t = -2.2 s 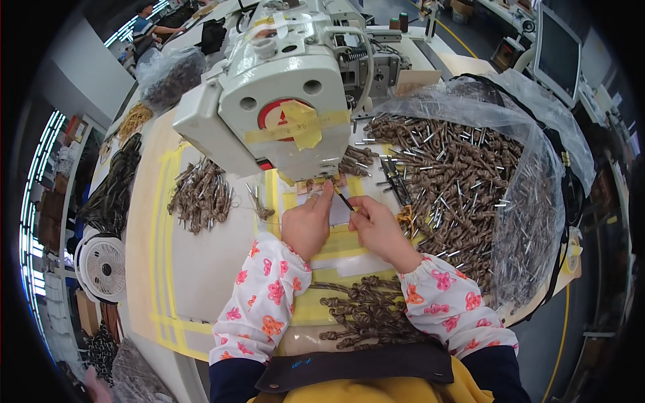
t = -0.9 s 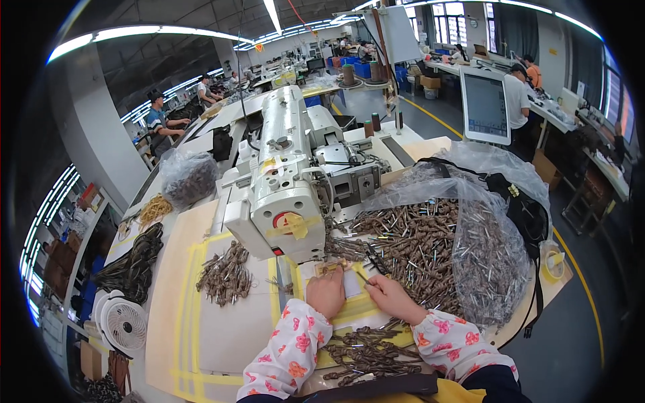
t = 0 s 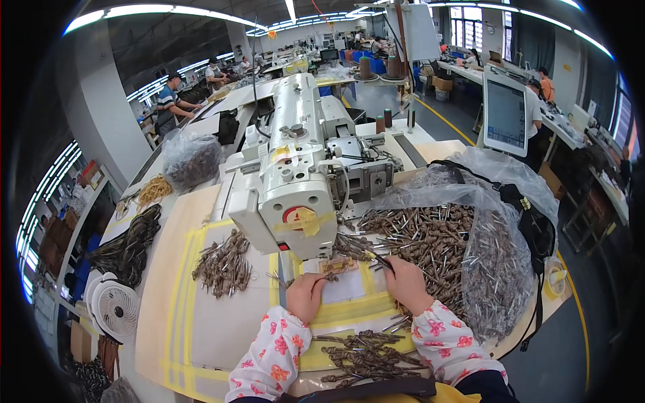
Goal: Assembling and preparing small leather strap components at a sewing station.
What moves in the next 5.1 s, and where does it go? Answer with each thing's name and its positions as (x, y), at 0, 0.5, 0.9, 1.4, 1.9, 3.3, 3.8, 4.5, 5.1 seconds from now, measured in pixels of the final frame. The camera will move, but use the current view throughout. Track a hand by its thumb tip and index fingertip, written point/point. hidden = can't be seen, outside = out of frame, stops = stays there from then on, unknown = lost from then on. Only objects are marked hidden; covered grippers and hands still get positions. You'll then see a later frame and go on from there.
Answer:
blue-handled screwdriver with yellow taped tip: (386, 264) (381, 271) (364, 273) (364, 273) (370, 261) hidden (386, 265) (370, 269) (358, 299)
black thread snips: (381, 260) (366, 271) (358, 273) (357, 274) (361, 261) hidden hidden hidden (385, 261)
brown knotted cord with metal tips: (329, 277) (328, 272) (330, 277) (300, 271) (255, 267) hidden hidden hidden hidden
brown knotted cord with metal tips: hidden hidden hidden hidden hidden hidden hidden (374, 338) (344, 304)
left hand: (323, 283)/(322, 278) (319, 278)/(320, 274) (321, 282)/(322, 277) (287, 275)/(288, 271) (253, 269)/(250, 266) (289, 271)/(288, 262) (320, 293)/(321, 288) (372, 340)/(368, 325) (338, 298)/(340, 286)
right hand: (387, 270)/(387, 264) (368, 278)/(373, 274) (361, 278)/(363, 267) (361, 277)/(365, 264) (371, 266)/(372, 255) outside (380, 269)/(382, 264) (368, 269)/(367, 263) (347, 302)/(346, 297)

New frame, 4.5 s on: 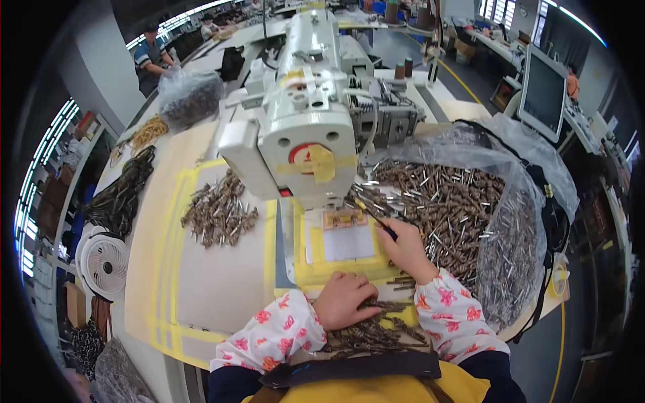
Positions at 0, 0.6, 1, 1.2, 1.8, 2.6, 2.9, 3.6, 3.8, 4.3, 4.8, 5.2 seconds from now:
blue-handled screwdriver with yellow taped tip: (381, 224) (365, 258) (349, 268) (346, 265) (362, 232) (349, 226) (355, 244) (356, 244) (355, 242) (354, 246) (342, 231) (351, 250)
brown knotted cord with metal tips: (377, 304) (348, 261) (343, 253) (348, 257) (343, 241) (336, 218) (334, 220) (333, 221) (332, 220) (334, 223) (331, 212) (330, 219)
left hand: (374, 306)/(372, 288) (342, 254)/(344, 240) (338, 250)/(346, 234) (342, 256)/(351, 243) (336, 245)/(336, 238) (327, 222)/(333, 214) (330, 217)/(334, 210) (329, 219)/(329, 213) (328, 216)/(330, 210) (331, 219)/(332, 215) (323, 229)/(332, 214) (319, 237)/(332, 222)
right hand: (379, 224)/(378, 216) (353, 260)/(352, 254) (359, 259)/(347, 241) (358, 261)/(348, 246) (347, 247)/(344, 249) (335, 226)/(331, 239) (360, 249)/(353, 239) (364, 255)/(357, 241) (363, 252)/(356, 240) (360, 253)/(351, 244) (347, 241)/(342, 234) (353, 257)/(346, 245)

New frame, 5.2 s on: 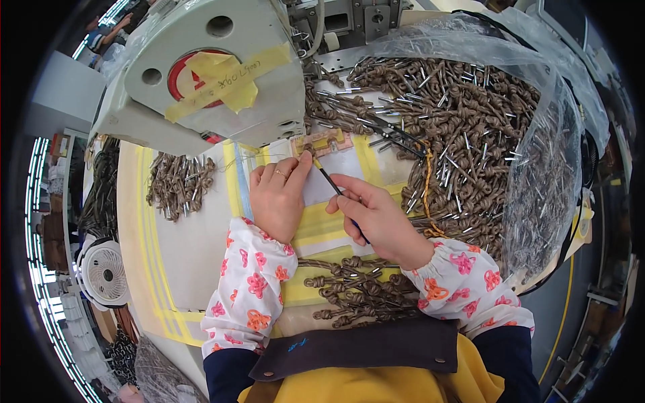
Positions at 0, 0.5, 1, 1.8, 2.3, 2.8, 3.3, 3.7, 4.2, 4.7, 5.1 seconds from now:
blue-handled screwdriver with yellow taped tip: (336, 188) (332, 180) (328, 172) (321, 161) (321, 162) (317, 162) (320, 163) (371, 130) (337, 174) (338, 179) (361, 163)
brown knotted cord with metal tips: (307, 150) (309, 149) (304, 141) (232, 162) stops
brown knotted cord with metal tips: hidden hidden hidden hidden hidden hidden (299, 141) (282, 144) (314, 189) (318, 201) (324, 179)
left hand: (295, 178)/(306, 156) (293, 174)/(307, 149) (292, 169)/(303, 144) (288, 169)/(302, 144) (290, 168)/(302, 144) (288, 169)/(300, 146) (292, 162)/(299, 143) (285, 160)/(283, 145) (305, 192)/(309, 189) (311, 205)/(319, 185) (321, 190)/(320, 170)

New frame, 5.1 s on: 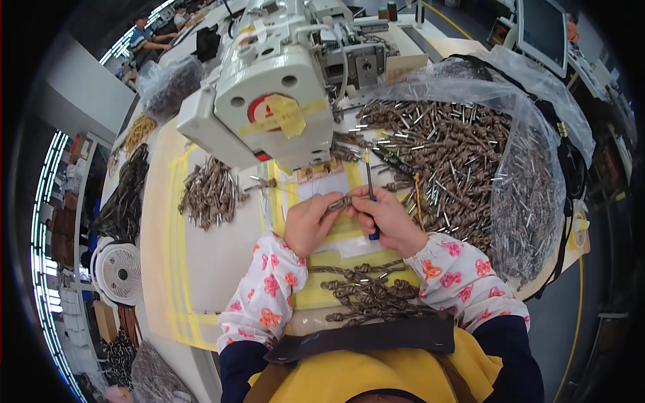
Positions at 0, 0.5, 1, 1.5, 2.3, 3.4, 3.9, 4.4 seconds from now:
blue-handled screwdriver with yellow taped tip: (371, 191) (358, 190) (349, 198) (353, 202) (347, 198) (349, 199) stops
brown knotted cord with metal tips: (341, 204) (339, 203) (338, 198) (332, 180) (332, 174) (328, 172) (330, 172) (333, 169)
left hand: (337, 213)/(337, 196) (340, 210)/(336, 195) (334, 203)/(331, 190) (327, 184)/(326, 170) (322, 183)/(327, 168) (321, 198)/(324, 175) (323, 198)/(327, 175) (327, 195)/(328, 174)
right hand: (354, 199)/(351, 196) (348, 209)/(345, 206) (338, 205)/(336, 210) (361, 218)/(355, 201) (350, 207)/(345, 198) (355, 204)/(349, 196) (355, 203)/(349, 197) (352, 196)/(347, 190)

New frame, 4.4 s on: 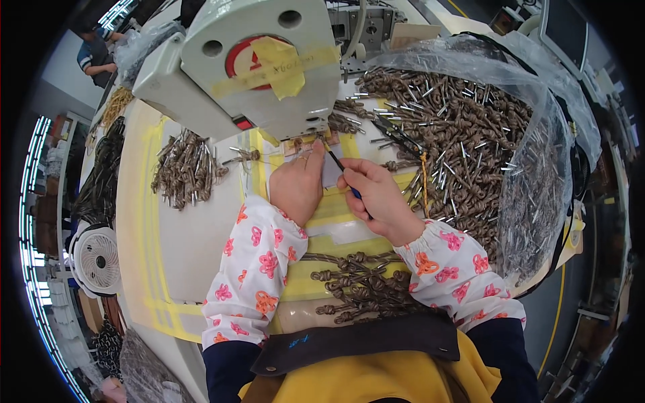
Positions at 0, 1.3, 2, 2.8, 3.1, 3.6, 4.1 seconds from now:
blue-handled screwdriver with yellow taped tip: (344, 170) (330, 156) (331, 161) (339, 172) (331, 159) (403, 146) (400, 144)
brown knotted cord with metal tips: (321, 138) (315, 140) (315, 140) (315, 145) (311, 144) (329, 148) (340, 146)
left hand: (313, 168)/(315, 144) (318, 162)/(316, 143) (317, 165)/(315, 144) (317, 168)/(316, 148) (319, 165)/(316, 144) (341, 164)/(340, 147) (343, 156)/(340, 146)
right hand: (343, 171)/(336, 163) (345, 171)/(337, 165) (343, 173)/(335, 166) (344, 175)/(337, 165) (347, 170)/(337, 161) (405, 159)/(398, 156) (395, 150)/(401, 139)

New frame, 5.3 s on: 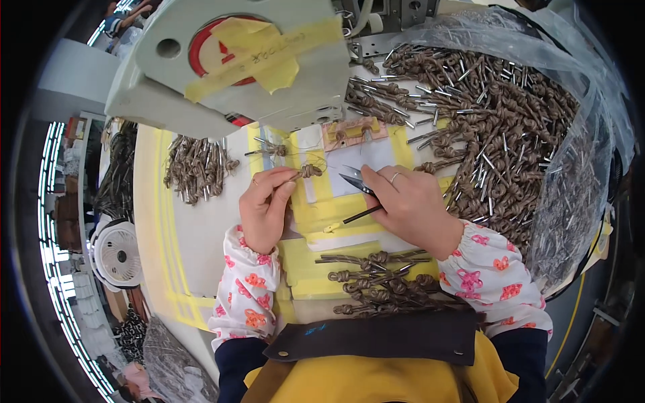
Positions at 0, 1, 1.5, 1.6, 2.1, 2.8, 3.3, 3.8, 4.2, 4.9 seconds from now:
blue-handled screwdriver with yellow taped tip: (361, 215) (413, 145) (396, 175) (389, 174) (370, 216) (366, 210) (380, 193) (375, 195) (372, 196) (365, 201)
black thread snips: (363, 186) (441, 132) stops
brown knotted cord with metal tips: (309, 171) (256, 146) (256, 146) (256, 146) (256, 146) hidden hidden hidden hidden hidden
brown knotted cord with metal tips: hidden hidden (364, 254) (366, 250) (359, 207) (350, 203) (358, 181) (354, 184) (350, 185) (347, 190)
left hand: (291, 187)/(294, 176) (345, 219)/(348, 207) (362, 261)/(365, 246) (360, 259)/(363, 247) (350, 212)/(349, 201) (285, 138)/(281, 129) (277, 143)/(279, 128) (266, 146)/(253, 134) (267, 145)/(257, 131) (268, 145)/(257, 130)
right hand: (375, 196)/(369, 168) (413, 138)/(413, 128) (396, 162)/(398, 154) (391, 164)/(394, 156) (369, 213)/(360, 195) (371, 208)/(360, 194) (377, 188)/(366, 172) (379, 187)/(369, 176) (375, 188)/(367, 179) (369, 192)/(365, 185)

